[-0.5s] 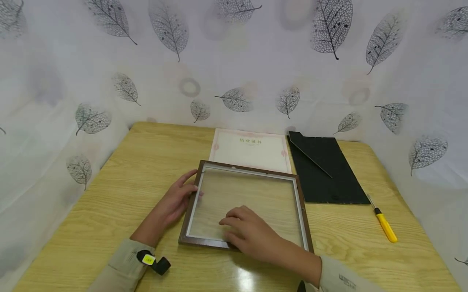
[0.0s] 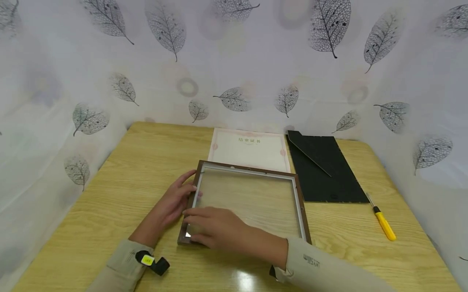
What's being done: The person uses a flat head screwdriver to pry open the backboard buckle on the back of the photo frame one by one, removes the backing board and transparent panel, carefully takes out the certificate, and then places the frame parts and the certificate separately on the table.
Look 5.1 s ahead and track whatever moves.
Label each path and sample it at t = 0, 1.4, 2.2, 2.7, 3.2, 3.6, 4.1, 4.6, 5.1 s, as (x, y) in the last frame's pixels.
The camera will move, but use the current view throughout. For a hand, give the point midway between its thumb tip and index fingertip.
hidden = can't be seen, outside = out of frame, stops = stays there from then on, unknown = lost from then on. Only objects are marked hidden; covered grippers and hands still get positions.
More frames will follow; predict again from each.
transparent panel: (246, 208) (246, 208) (245, 208) (246, 203) (257, 194) (278, 189) (309, 186) (336, 188) (352, 192)
right hand: (187, 231) (181, 233) (184, 231) (190, 227) (212, 214) (250, 205) (324, 198) (387, 192) (419, 184)

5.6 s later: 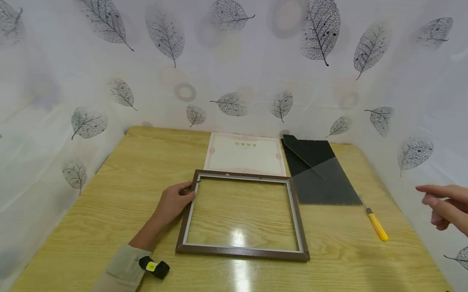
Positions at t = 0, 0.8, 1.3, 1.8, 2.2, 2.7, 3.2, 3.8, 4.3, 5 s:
transparent panel: (352, 197) (355, 202) (347, 198) (318, 174) (285, 156) (259, 149) (229, 147) (201, 147) (177, 149) (158, 148)
right hand: (427, 191) (419, 213) (419, 207) (390, 188) (347, 171) (304, 156) (269, 146) (233, 147) (212, 149) (191, 156)

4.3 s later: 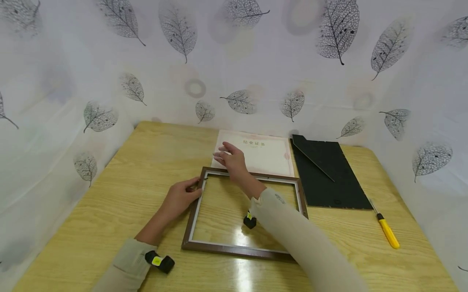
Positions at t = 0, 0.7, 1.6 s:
transparent panel: (186, 146) (167, 145) (164, 144)
right hand: (221, 147) (199, 153) (196, 149)

